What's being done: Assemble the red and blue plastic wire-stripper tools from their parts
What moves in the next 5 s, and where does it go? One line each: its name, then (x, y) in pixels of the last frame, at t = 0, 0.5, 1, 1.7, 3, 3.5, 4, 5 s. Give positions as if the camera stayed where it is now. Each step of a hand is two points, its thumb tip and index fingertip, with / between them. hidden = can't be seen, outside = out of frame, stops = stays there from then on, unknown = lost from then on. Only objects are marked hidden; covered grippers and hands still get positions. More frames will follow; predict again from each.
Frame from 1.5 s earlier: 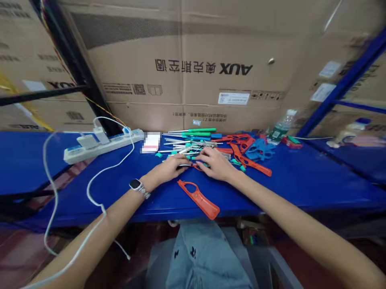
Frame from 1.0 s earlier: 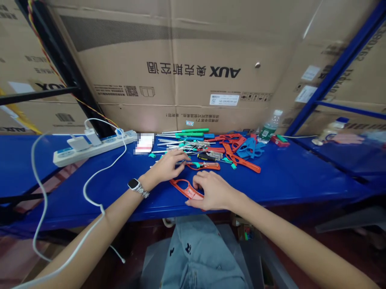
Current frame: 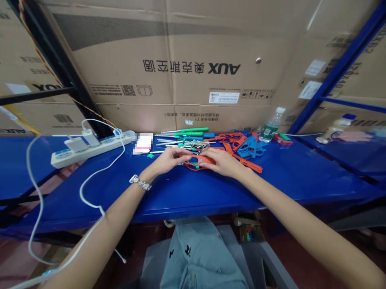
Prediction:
red plastic handle cover: (204, 161) (200, 164) (200, 165) (201, 164) (201, 165) (193, 166) (192, 164) (176, 164)
red handle base with metal tube: (200, 167) (194, 168) (194, 168) (195, 166) (197, 168) (189, 167) (187, 165) (170, 156)
left hand: (191, 158)/(193, 155) (178, 159)/(185, 159) (182, 167)/(188, 162) (196, 168)/(189, 165) (197, 171)/(194, 164) (196, 173)/(193, 166) (197, 170)/(193, 159) (169, 135)/(171, 144)
right hand: (199, 164)/(198, 157) (198, 169)/(198, 162) (200, 170)/(199, 163) (200, 170)/(199, 162) (203, 169)/(205, 166) (193, 164)/(199, 162) (194, 162)/(201, 164) (178, 155)/(176, 162)

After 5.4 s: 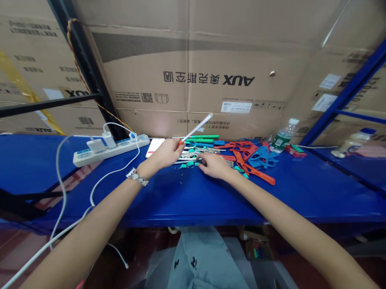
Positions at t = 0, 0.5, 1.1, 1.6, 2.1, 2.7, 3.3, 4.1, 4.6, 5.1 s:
red plastic handle cover: (180, 144) (154, 170) (150, 172) (158, 172) (161, 174) (161, 172) (183, 160) (201, 161) (215, 159) (213, 171)
red handle base with metal tube: (183, 141) (187, 157) (184, 160) (192, 163) (193, 163) (193, 163) (193, 159) (209, 154) (212, 156) (209, 169)
small green collar: hidden hidden hidden hidden (195, 163) (193, 163) (206, 156) (220, 145) (208, 148) (197, 164)
left hand: (186, 146)/(179, 151) (187, 161)/(184, 163) (184, 162)/(181, 165) (190, 165)/(186, 167) (191, 168)/(195, 147) (192, 165)/(195, 145) (184, 164)/(184, 159) (204, 170)/(200, 162) (184, 178)/(178, 181) (170, 169)/(162, 175)
right hand: (200, 165)/(197, 161) (209, 154)/(206, 150) (220, 145)/(222, 151) (198, 164)/(204, 162) (191, 166)/(195, 163) (192, 161)/(195, 162) (207, 152)/(209, 157) (202, 157)/(201, 157) (207, 160)/(207, 159) (204, 177)/(208, 169)

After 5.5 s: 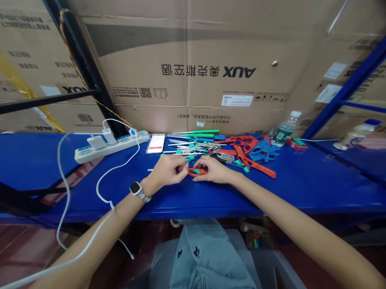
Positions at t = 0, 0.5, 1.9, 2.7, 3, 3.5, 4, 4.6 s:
red plastic handle cover: (201, 172) (210, 171) (198, 172) stops
black and yellow screwdriver: hidden (218, 156) (202, 145) (209, 139) (212, 138) stops
left hand: (186, 166)/(178, 173) (215, 174)/(211, 168) (185, 147)/(182, 155) (192, 159)/(190, 156) (190, 157)/(189, 159) (193, 159)/(192, 160) stops
right hand: (193, 182)/(194, 172) (217, 159)/(216, 157) (189, 149)/(194, 150) (199, 142)/(202, 142) (201, 141)/(204, 141) (199, 140)/(202, 142) (200, 139)/(203, 142) (202, 140)/(204, 142)

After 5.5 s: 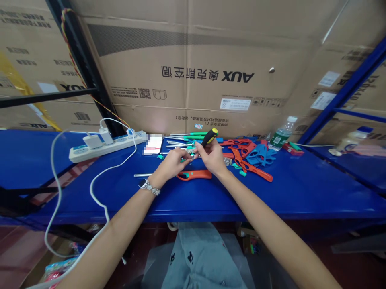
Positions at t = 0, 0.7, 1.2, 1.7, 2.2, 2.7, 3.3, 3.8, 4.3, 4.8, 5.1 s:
black and yellow screwdriver: (208, 140) (227, 143) (224, 144) (216, 141) (215, 140) (217, 140) (211, 142) (208, 144) (205, 144) stops
left hand: (191, 160)/(191, 162) (206, 177)/(200, 177) (196, 170)/(194, 176) (197, 160)/(200, 161) (200, 168)/(197, 163) (202, 163)/(198, 167) (201, 177)/(195, 171) (201, 177)/(195, 172) (202, 143)/(199, 138) (208, 139)/(207, 136) (213, 139)/(205, 129)
right hand: (195, 143)/(201, 144) (218, 140)/(222, 145) (214, 142)/(217, 147) (204, 145)/(209, 146) (205, 139)/(209, 142) (205, 140)/(210, 143) (201, 146)/(207, 149) (198, 148)/(204, 151) (196, 150)/(199, 150) (200, 149)/(202, 153) (196, 154)/(206, 157)

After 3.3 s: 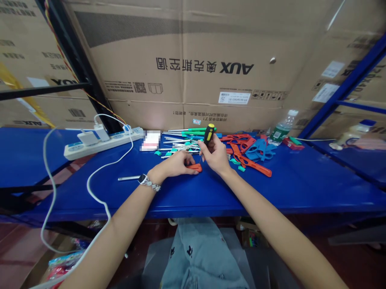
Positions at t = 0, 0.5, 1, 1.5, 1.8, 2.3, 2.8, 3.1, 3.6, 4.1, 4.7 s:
red handle base with metal tube: (189, 170) (189, 170) (177, 170) (177, 170) (177, 170) (177, 170) (177, 170) (186, 165) stops
left hand: (199, 173)/(193, 167) (199, 173)/(193, 168) (199, 138)/(196, 133) (205, 133)/(205, 131) (211, 134)/(202, 124) (206, 130)/(208, 131) (196, 139)/(199, 142) (196, 170)/(196, 167) (198, 171)/(195, 169) stops
right hand: (198, 141)/(204, 145) (195, 144)/(202, 147) (193, 146)/(197, 145) (196, 144)/(199, 148) (192, 149)/(204, 152) (196, 145)/(201, 150) (192, 148)/(202, 149) (195, 145)/(194, 141) (190, 147)/(199, 146) stops

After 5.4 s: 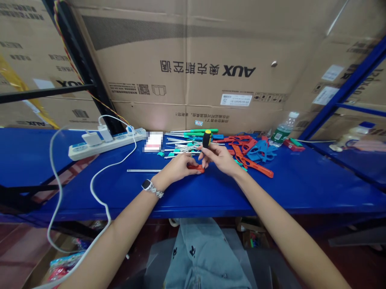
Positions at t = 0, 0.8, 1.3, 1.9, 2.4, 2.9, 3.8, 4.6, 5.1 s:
red plastic handle cover: (193, 169) (193, 168) (193, 168) (193, 168) (193, 167) (193, 167) (189, 170) (206, 140) (205, 123)
red handle base with metal tube: (190, 169) (189, 168) (190, 168) (190, 168) (190, 168) (190, 168) (181, 172) (197, 140) (198, 125)
black and yellow screwdriver: (206, 142) (208, 141) (202, 141) (205, 142) (207, 142) (203, 142) (210, 164) (212, 170) (212, 170)
small green collar: hidden hidden hidden hidden hidden hidden hidden (185, 140) (189, 127)
left hand: (201, 173)/(199, 170) (201, 173)/(198, 170) (201, 173)/(198, 170) (202, 172)/(198, 170) (201, 172)/(197, 170) (201, 172)/(198, 170) (184, 176)/(183, 167) (189, 146)/(191, 140) (186, 128)/(189, 130)
right hand: (201, 150)/(201, 151) (199, 148)/(202, 146) (197, 149)/(200, 148) (202, 149)/(199, 151) (203, 147)/(200, 148) (199, 149)/(198, 150) (210, 169)/(218, 172) (206, 147)/(202, 142) (208, 129)/(206, 125)

